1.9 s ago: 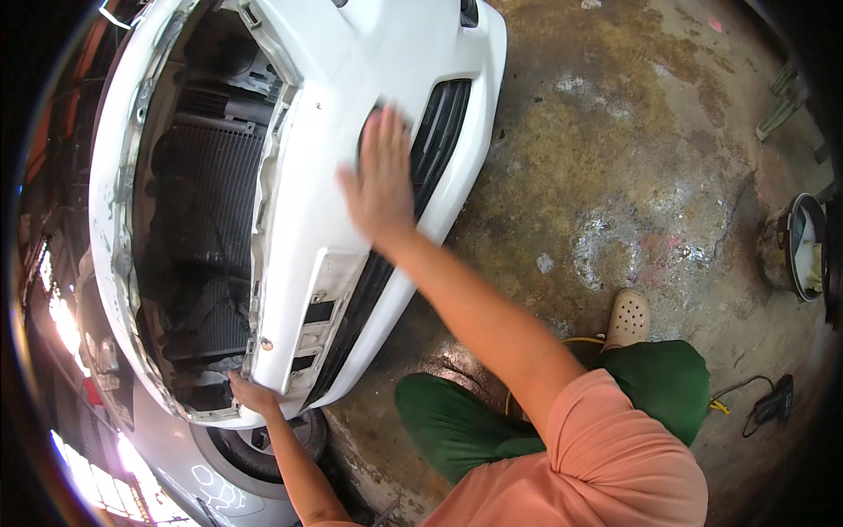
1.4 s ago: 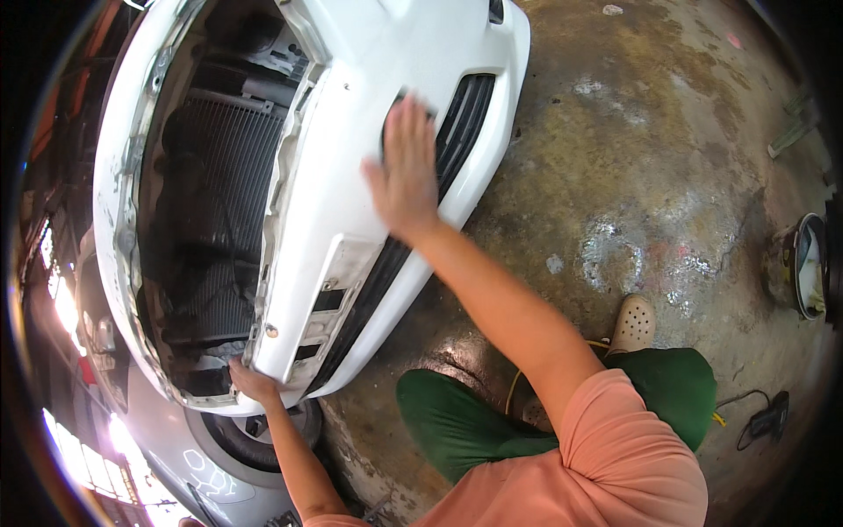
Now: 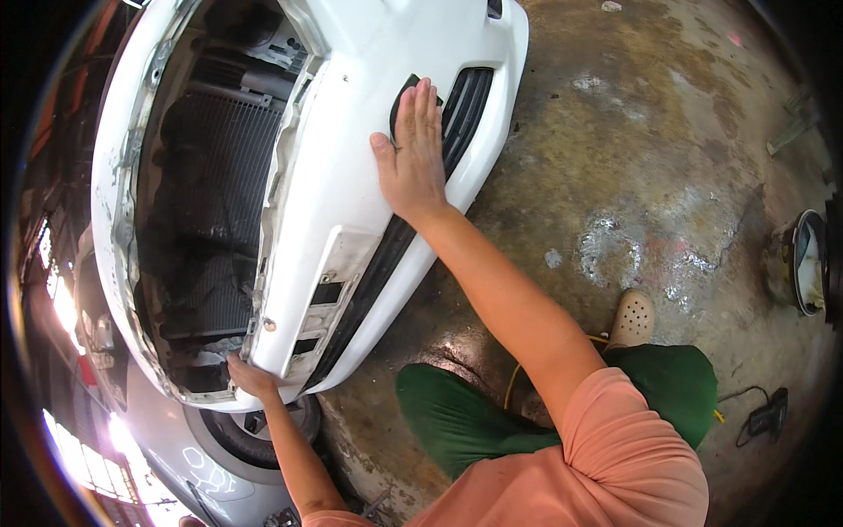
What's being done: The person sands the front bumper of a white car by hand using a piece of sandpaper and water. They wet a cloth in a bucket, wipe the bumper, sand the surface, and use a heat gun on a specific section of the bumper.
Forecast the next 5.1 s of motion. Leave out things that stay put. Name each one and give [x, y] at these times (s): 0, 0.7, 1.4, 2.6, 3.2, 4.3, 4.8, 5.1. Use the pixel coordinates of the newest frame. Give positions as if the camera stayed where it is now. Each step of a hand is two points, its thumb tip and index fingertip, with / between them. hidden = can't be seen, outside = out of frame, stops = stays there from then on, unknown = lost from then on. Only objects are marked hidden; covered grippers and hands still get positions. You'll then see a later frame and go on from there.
black sandpaper piece: [406, 103] [408, 124] [430, 174] [809, 238] stops
yellow-green cloth: [813, 278] [813, 278] [813, 278] [826, 283] [826, 290] [815, 251] [805, 258] [817, 273]
left hand: [232, 357]/[235, 354] [228, 358]/[234, 355] [238, 355]/[226, 348] [237, 344]/[207, 344] [257, 336]/[221, 332] [250, 363]/[224, 361] [376, 341]/[349, 321] [486, 341]/[487, 324]
right hand: [365, 154]/[403, 101] [380, 152]/[418, 110] [432, 240]/[437, 182] unknown

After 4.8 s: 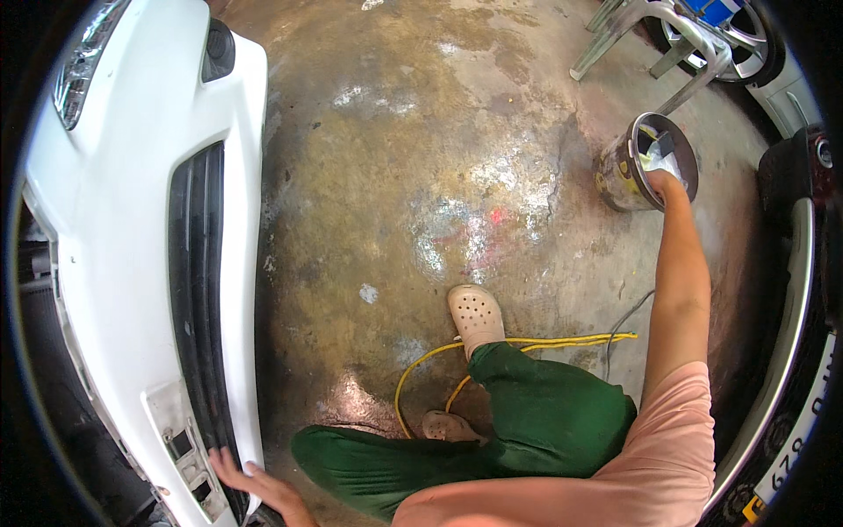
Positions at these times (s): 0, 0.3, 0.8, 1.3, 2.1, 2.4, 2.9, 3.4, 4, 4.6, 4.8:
yellow-green cloth: [655, 161] [677, 171] [700, 143] [372, 252] [356, 342] [338, 329] [348, 323] [359, 314] [280, 384] [335, 346] [349, 318]
left hand: [244, 462]/[216, 453] [333, 418]/[327, 400] [417, 349]/[418, 333] [398, 228]/[460, 234] [343, 336]/[370, 324] [339, 332]/[361, 309] [367, 316]/[385, 311] [394, 313]/[377, 319] [363, 328]/[415, 326] [398, 313]/[396, 309] [399, 304]/[390, 302]
right hand: [637, 166]/[645, 169] [708, 150]/[719, 156] [733, 112]/[749, 118] [444, 241]/[434, 228] [339, 330]/[337, 324] [352, 274]/[351, 300] [336, 311]/[335, 305] [351, 306]/[359, 298] [339, 305]/[300, 320] [340, 309]/[341, 310] [348, 299]/[350, 300]

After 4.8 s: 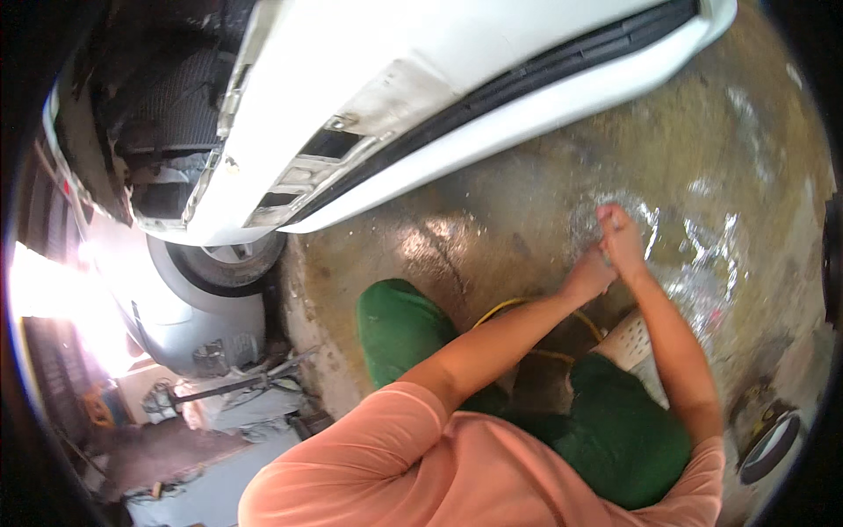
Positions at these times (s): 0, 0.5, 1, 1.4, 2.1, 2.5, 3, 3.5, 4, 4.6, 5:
yellow-green cloth: [610, 241] [618, 224] [665, 323] [624, 278] [607, 248] [616, 263] [518, 402] [506, 404] [537, 431] [583, 278] [724, 98]
left hand: [621, 267]/[611, 252] [625, 270]/[603, 255] [657, 307]/[683, 358] [635, 319]/[625, 311] [607, 274]/[594, 253] [616, 288]/[598, 265] [573, 284]/[584, 280] [601, 263]/[607, 261] [537, 206]/[574, 217] [518, 221]/[600, 246] [497, 205]/[542, 217]
right hand: [601, 214]/[597, 214] [608, 214]/[616, 214] [713, 316]/[685, 266] [606, 259]/[595, 246] [601, 241]/[601, 236] [636, 234]/[633, 242] [518, 478]/[551, 458] [537, 481]/[550, 481] outside/[565, 516] [645, 254]/[609, 230] [779, 115]/[756, 82]

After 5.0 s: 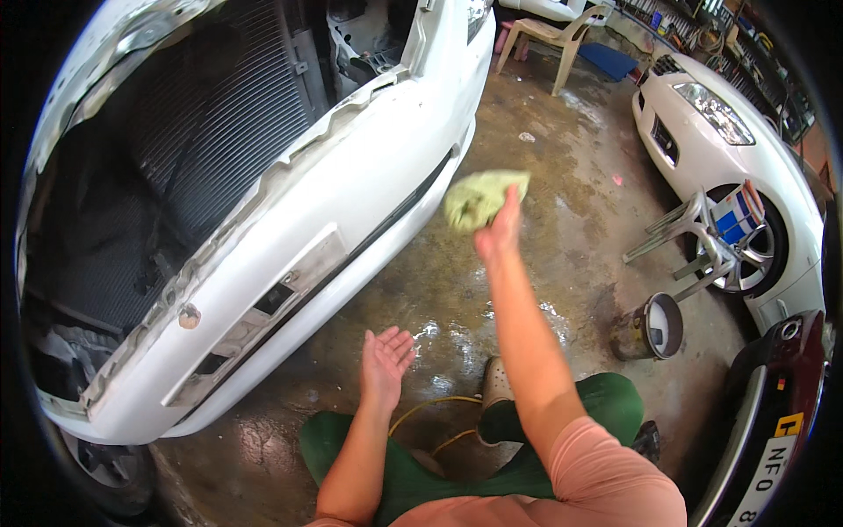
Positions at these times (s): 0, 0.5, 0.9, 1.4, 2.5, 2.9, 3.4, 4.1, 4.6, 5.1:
yellow-green cloth: [479, 199] [436, 129] [398, 186] [459, 278] [532, 281] [582, 316] [659, 349] [675, 350] stops
left hand: [367, 333]/[397, 330] [411, 361]/[417, 360] [428, 358]/[422, 349] [457, 349]/[419, 313] [547, 342]/[519, 291] [408, 299]/[407, 289] [184, 156]/[194, 186] [183, 155]/[172, 164] [189, 143]/[189, 160] [185, 152]/[194, 165]
right hand: [514, 185]/[496, 177] [430, 135]/[452, 116] [383, 199]/[415, 169] [475, 240]/[454, 254] [559, 271]/[517, 264] [606, 309]/[576, 288] [666, 341]/[664, 343] [664, 361]/[672, 352] [630, 424]/[640, 432] [624, 434]/[631, 448]

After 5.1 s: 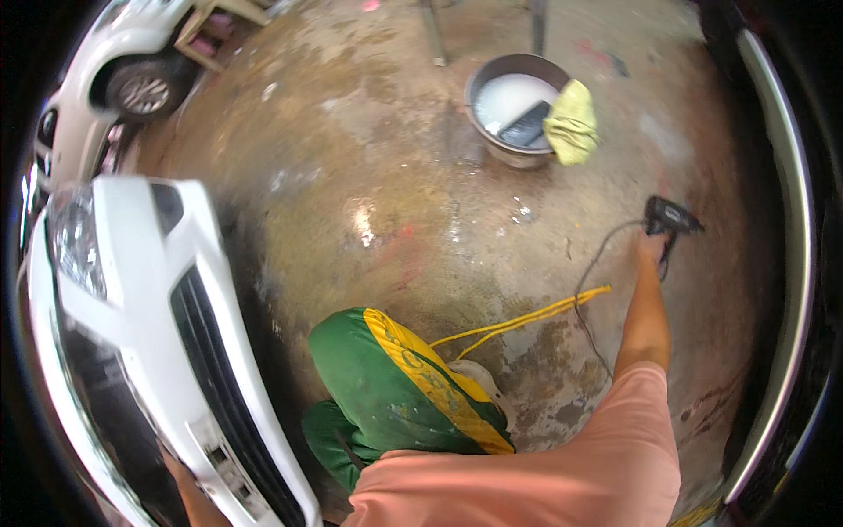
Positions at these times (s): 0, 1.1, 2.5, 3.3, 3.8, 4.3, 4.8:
black heat gun: [669, 220] [191, 253] [189, 283] [192, 277] [193, 274] [194, 271] [193, 294]
left hand: [156, 437]/[165, 427] [161, 425]/[180, 422] [169, 431]/[183, 428] stops
right hand: [639, 228]/[663, 234] [248, 322]/[225, 252] [217, 292]/[221, 283] [220, 286]/[225, 280] unknown

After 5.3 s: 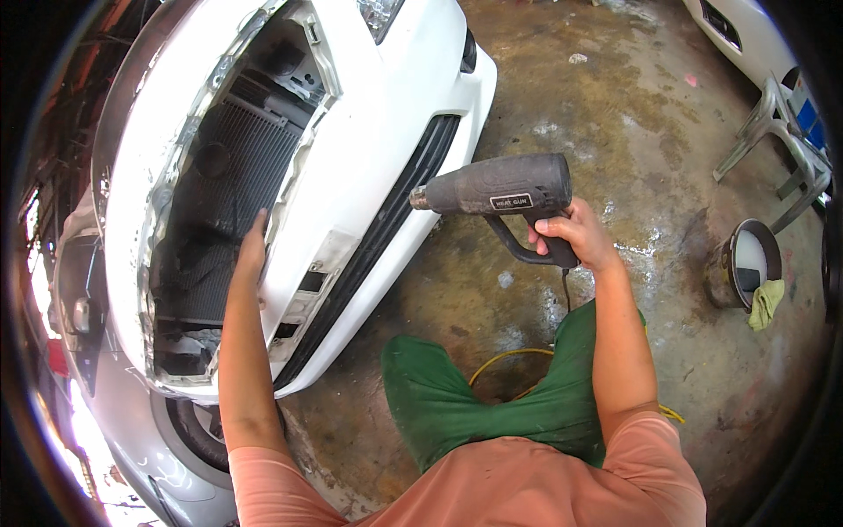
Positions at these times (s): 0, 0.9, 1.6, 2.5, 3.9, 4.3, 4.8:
black heat gun: [511, 194] [561, 145] [560, 142] [508, 178] [486, 235] [489, 216] [500, 206]
right hand: [539, 224]/[534, 220] [567, 176]/[563, 178] [563, 179]/[558, 180] [526, 227]/[526, 204] [512, 285]/[506, 247] [512, 266]/[504, 230] [525, 252]/[525, 231]

